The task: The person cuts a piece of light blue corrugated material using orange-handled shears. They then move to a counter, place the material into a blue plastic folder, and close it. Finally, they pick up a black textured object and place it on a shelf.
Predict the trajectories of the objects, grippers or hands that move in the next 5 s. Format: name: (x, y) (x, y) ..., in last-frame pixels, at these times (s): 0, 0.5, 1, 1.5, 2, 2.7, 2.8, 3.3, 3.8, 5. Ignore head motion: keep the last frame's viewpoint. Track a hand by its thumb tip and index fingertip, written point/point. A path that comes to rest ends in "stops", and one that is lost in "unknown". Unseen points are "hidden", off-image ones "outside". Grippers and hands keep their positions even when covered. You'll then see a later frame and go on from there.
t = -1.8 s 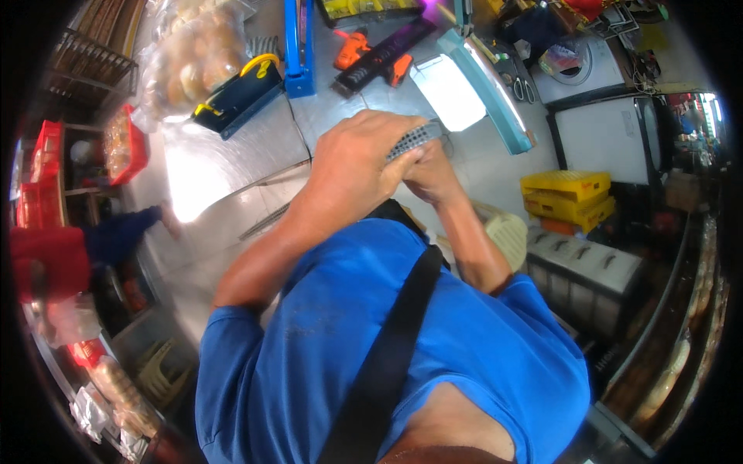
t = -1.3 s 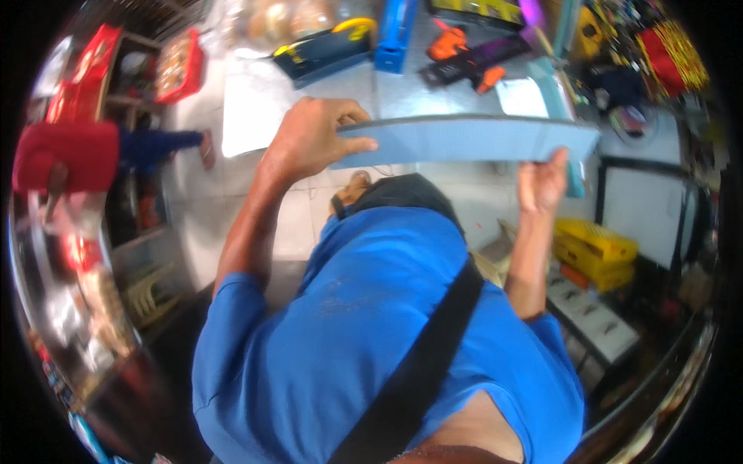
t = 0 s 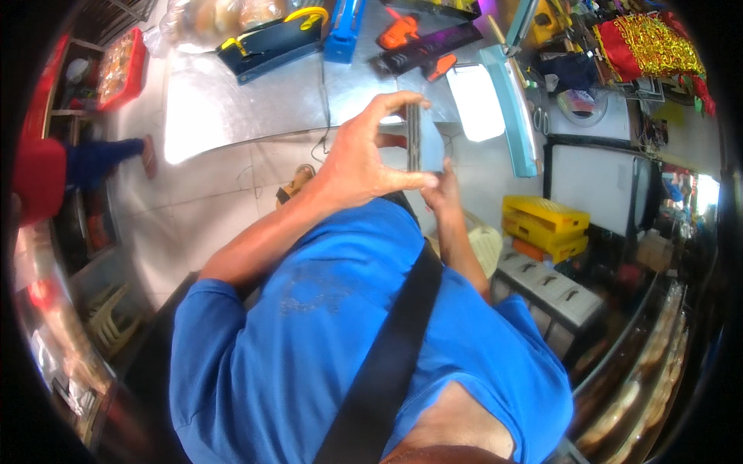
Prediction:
light blue corrugated strip: (427, 142) (399, 120) (418, 111) (369, 131) (291, 122) (281, 107) (281, 107) (281, 107) (281, 107) hidden
long black slotted plastic cover: (430, 49) (430, 49) (430, 49) (430, 49) (430, 49) (430, 49) (430, 49) (430, 49) (430, 40) (264, 108)
left hand: (431, 185)/(421, 98) (376, 93)/(354, 48) (391, 45)/(391, 33) (376, 131)/(373, 102) (287, 120)/(294, 118) (293, 162)/(294, 172) (285, 174)/(291, 179) (256, 235)/(260, 235) (257, 138)/(254, 137) (290, 125)/(298, 90)
right hand: (447, 154)/(433, 153) (443, 179)/(446, 203) (428, 177)/(434, 130) (415, 201)/(419, 160) (352, 151)/(362, 108) (385, 79)/(381, 87) (382, 80)/(378, 87) (397, 64)/(391, 68) (364, 121)/(358, 123) (338, 127)/(342, 94)

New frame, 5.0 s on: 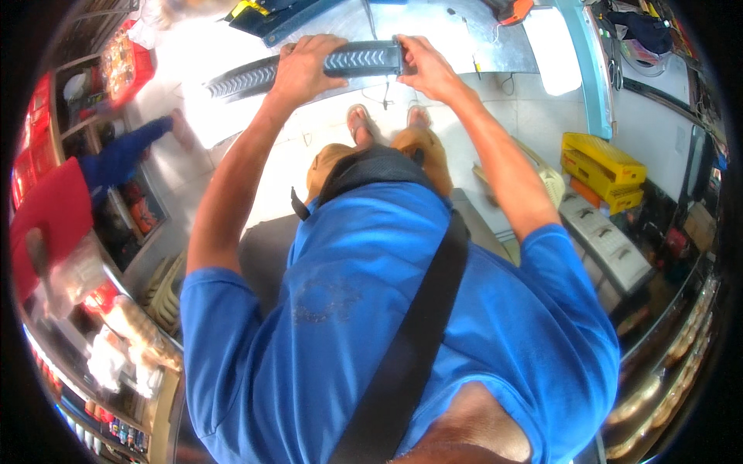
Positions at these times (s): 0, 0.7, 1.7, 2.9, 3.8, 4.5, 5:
long black slotted plastic cover: (304, 67) (303, 68) (295, 66) (296, 65) (262, 74) (272, 74) (301, 57)
left hand: (340, 81)/(342, 40) (344, 80)/(345, 40) (219, 91)/(193, 98) (219, 92)/(208, 92) (321, 95)/(313, 50) (338, 87)/(328, 46) (389, 82)/(366, 45)
right hand: (398, 78)/(398, 38) (396, 76)/(399, 38) (411, 48)/(418, 47) (408, 55)/(413, 53) (351, 75)/(357, 75) (356, 67)/(367, 66) (413, 95)/(414, 80)

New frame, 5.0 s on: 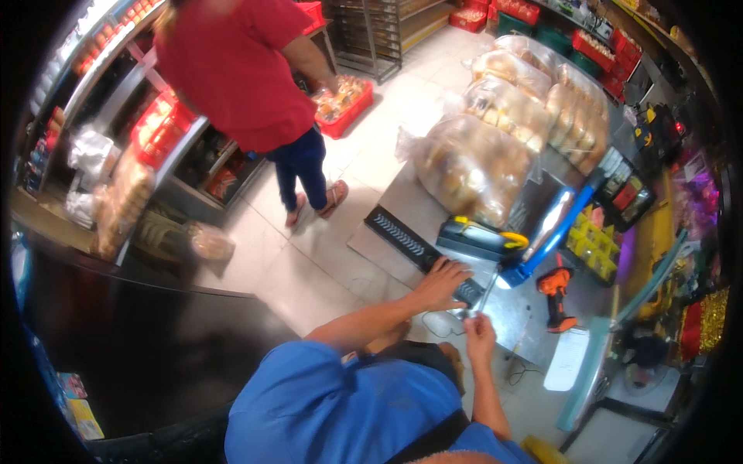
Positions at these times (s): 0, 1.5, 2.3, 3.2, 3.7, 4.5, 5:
stainless steel refrigerator door: hidden hidden outside outside outside (277, 434) (321, 426)
left hand: (462, 305)/(469, 276) (351, 352)/(349, 354) (431, 353)/(417, 350) (349, 377)/(354, 376) (399, 422)/(401, 416) outside (470, 443)/(465, 435)
right hand: (466, 321)/(473, 313) (434, 379)/(435, 375) (429, 398)/(427, 399) outside unknown

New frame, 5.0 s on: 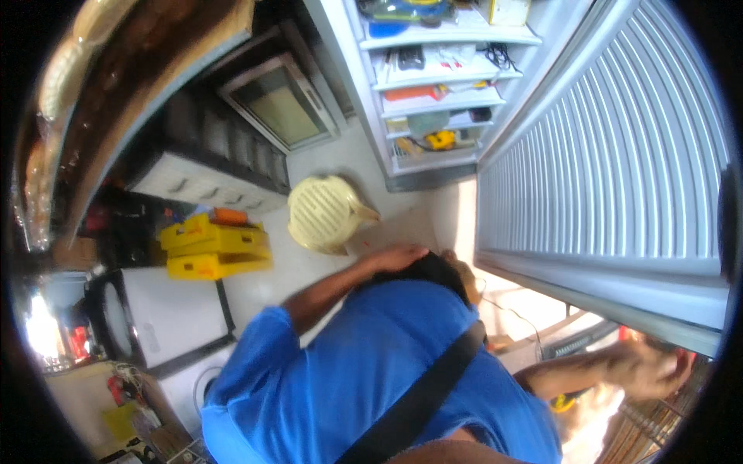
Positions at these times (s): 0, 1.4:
stainless steel refrigerator door: (604, 186) (646, 151)
left hand: (425, 253)/(423, 251) (403, 228)/(403, 228)
right hand: (672, 351)/(685, 331) (371, 19)/(375, 19)

